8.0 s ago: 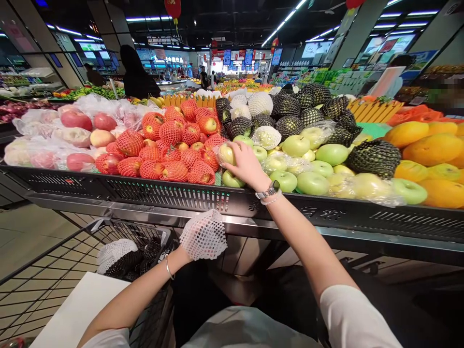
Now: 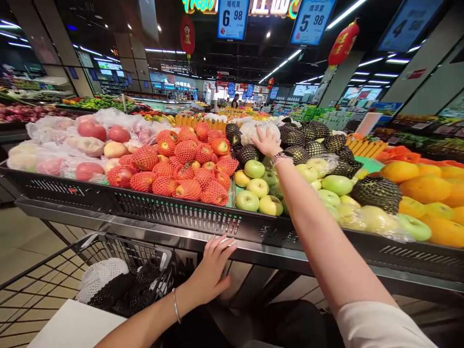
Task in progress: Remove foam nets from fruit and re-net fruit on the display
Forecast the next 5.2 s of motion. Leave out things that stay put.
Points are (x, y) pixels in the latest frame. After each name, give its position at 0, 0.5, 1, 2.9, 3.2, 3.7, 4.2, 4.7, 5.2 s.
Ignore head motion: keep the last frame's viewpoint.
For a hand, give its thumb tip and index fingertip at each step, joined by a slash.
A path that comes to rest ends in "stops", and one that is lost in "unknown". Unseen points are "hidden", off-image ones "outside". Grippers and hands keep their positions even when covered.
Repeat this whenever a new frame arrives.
black foam net: hidden hidden hidden (246, 275) (241, 267) (232, 255) (224, 254) (225, 253) (234, 259)
large green apple: (323, 211) (323, 211) (323, 211) (323, 211) (323, 211) (323, 211) (323, 211) (340, 202) (308, 259)
left hand: (228, 272)/(238, 246) (138, 256)/(133, 263) unknown
right hand: (251, 139)/(258, 127) (271, 234)/(255, 215) (269, 293)/(251, 276) (245, 293)/(239, 263) (253, 277)/(242, 276) (251, 299)/(241, 275) (325, 212)/(328, 197) (327, 208)/(350, 188) (325, 282)/(321, 238)

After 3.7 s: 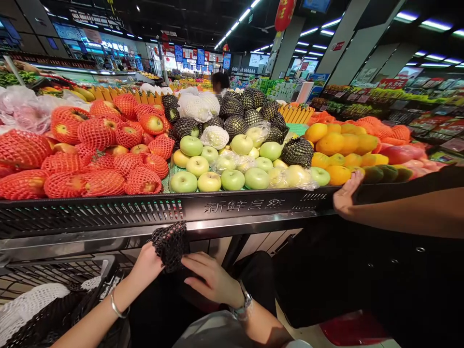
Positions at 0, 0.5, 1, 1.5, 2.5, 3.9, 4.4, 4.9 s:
black foam net: (170, 246) (161, 248) (164, 246) (177, 248) (173, 258) (167, 249) (174, 248) (191, 249)
large green apple: (257, 178) (257, 178) (266, 168) (235, 229) (188, 249) (179, 238) (181, 243) (193, 248)
left hand: (173, 248)/(176, 255) (160, 244)/(170, 239) (166, 248)/(173, 240) (176, 257)/(185, 240) (185, 268)/(192, 261) (174, 249)/(174, 227) (180, 262)/(182, 245) (174, 261)/(177, 265)
right hand: (187, 284)/(178, 264) (254, 181)/(258, 166) (255, 176)/(272, 153) (240, 249)/(247, 206) (192, 271)/(200, 225) (195, 255)/(199, 250) (189, 259)/(195, 232) (208, 242)/(198, 235)

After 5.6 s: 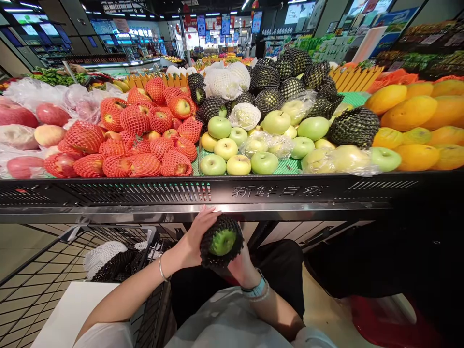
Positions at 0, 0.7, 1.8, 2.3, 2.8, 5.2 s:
black foam net: (220, 243) (219, 222) (218, 229) (221, 237) hidden (298, 155)
large green apple: (221, 242) (219, 221) (220, 228) (222, 235) hidden (296, 155)
left hand: (221, 260)/(218, 215) (220, 252)/(205, 202) (209, 230)/(217, 214) (216, 253)/(209, 221) (206, 257)/(204, 220) (137, 231)/(136, 226)
right hand: (239, 223)/(218, 221) (239, 221)/(231, 214) (233, 228)/(232, 221) (233, 258)/(230, 214) unknown

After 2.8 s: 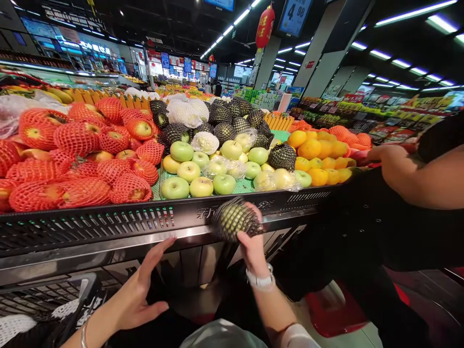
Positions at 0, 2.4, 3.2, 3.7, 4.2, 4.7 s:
black foam net: hidden hidden (187, 233) (190, 234) (189, 233) (192, 224)
left hand: (168, 300)/(166, 253) (61, 290)/(60, 283) (187, 246)/(182, 238) (180, 239)/(179, 247) (179, 235)/(174, 242) (170, 241)/(172, 251)

